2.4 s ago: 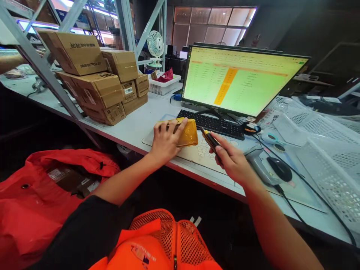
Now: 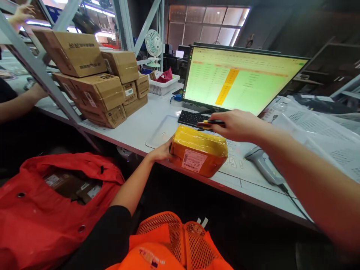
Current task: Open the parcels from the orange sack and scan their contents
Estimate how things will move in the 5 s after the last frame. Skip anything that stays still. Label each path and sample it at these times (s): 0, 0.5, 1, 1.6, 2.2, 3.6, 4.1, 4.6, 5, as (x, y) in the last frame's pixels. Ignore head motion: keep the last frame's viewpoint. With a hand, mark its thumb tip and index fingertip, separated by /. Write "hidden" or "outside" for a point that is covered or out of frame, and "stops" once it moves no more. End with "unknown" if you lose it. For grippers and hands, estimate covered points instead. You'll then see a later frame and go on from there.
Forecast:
yellow-wrapped parcel: (199, 151) (199, 152) (197, 149) (200, 149) (203, 149) (197, 150) (198, 149) (204, 156) (212, 156)
black and yellow utility knife: (214, 124) (204, 133) (250, 161) (239, 168) stops
left hand: (178, 160)/(182, 139) (179, 160)/(180, 134) (187, 151)/(182, 124) (199, 152)/(194, 143) (201, 153)/(194, 145) (197, 146)/(202, 138) (196, 147)/(201, 134) unknown
right hand: (211, 127)/(211, 125) (198, 136)/(208, 135) (252, 164)/(250, 161) (205, 133)/(202, 126) (200, 127)/(200, 132) (246, 150)/(242, 149) (237, 181)/(233, 181) (230, 188)/(220, 164) (227, 190)/(225, 165)

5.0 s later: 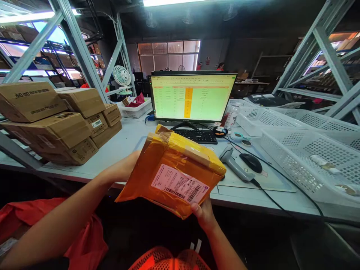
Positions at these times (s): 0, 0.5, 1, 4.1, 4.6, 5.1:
yellow-wrapped parcel: (173, 172) (175, 173) (191, 165) hidden hidden hidden
left hand: (157, 177)/(158, 172) (157, 172)/(164, 161) unknown
right hand: (193, 203)/(194, 176) (199, 197)/(205, 172) (216, 174)/(213, 164) unknown

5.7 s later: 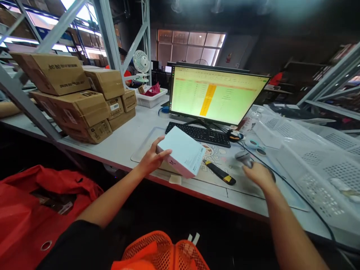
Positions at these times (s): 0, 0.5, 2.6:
grey barcode scanner: (247, 160) (237, 149) (250, 169)
left hand: (160, 153)/(171, 150) (161, 154)/(170, 147) (174, 188)/(179, 175)
right hand: (242, 165)/(246, 166) (231, 156)/(235, 159) unknown

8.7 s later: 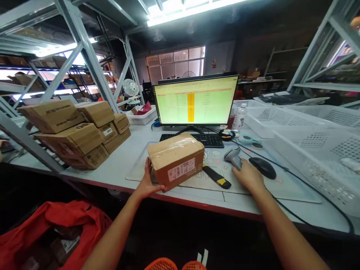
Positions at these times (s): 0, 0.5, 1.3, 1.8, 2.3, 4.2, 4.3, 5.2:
grey barcode scanner: (235, 159) (236, 175) (203, 198) (228, 160) hidden (237, 167) stops
taped brown cardboard box: (176, 160) (176, 155) (177, 156) (168, 160) (168, 161) (169, 162) (169, 161) (160, 160)
left hand: (165, 187)/(146, 156) (165, 186)/(145, 155) (165, 185)/(146, 155) (155, 186)/(138, 157) (154, 186)/(140, 157) (155, 187)/(141, 159) (155, 186)/(141, 158) (150, 140)/(147, 135)
right hand: (234, 166)/(241, 161) (236, 181)/(237, 176) (217, 205)/(205, 189) (228, 166)/(237, 165) (207, 146)/(207, 142) (255, 165)/(258, 160) (254, 165)/(258, 160) (255, 156)/(258, 149)

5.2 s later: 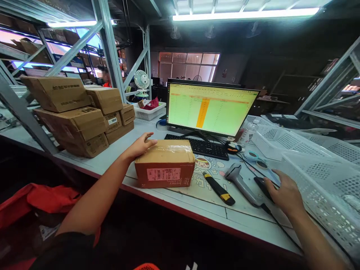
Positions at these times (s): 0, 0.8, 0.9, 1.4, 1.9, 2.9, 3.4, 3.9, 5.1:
black and yellow utility knife: (219, 188) (201, 166) (200, 167) (208, 195) (216, 198) (245, 233) (252, 206) (258, 186) (230, 201)
taped brown cardboard box: (165, 163) (162, 161) (161, 161) (164, 161) (171, 180) (190, 183) (190, 189) (183, 178) (190, 177)
left hand: (159, 139)/(155, 133) (155, 137)/(154, 137) (155, 138)/(154, 137) (148, 135)/(149, 138) (178, 226)/(163, 201) (192, 194)/(194, 184) (192, 194)/(193, 184) (186, 189)/(187, 178) (188, 199)/(189, 186)
right hand: (264, 176)/(267, 168) (195, 154)/(192, 148) (194, 156)/(191, 150) (202, 178)/(199, 171) (215, 185)/(214, 178) (238, 214)/(232, 194) (179, 159)/(168, 157) (250, 185)/(240, 177) (198, 142)/(200, 147)

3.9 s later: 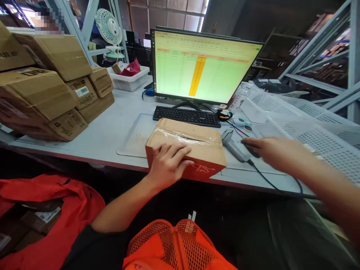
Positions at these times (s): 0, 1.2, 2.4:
black and yellow utility knife: (251, 148) (236, 164) (236, 164)
taped brown cardboard box: (187, 149) (192, 148) (195, 158)
left hand: (190, 159)/(192, 149) (194, 168)/(195, 157) (186, 173)/(183, 170)
right hand: (246, 147)/(236, 142) (198, 111)/(199, 116) (207, 107)/(201, 108)

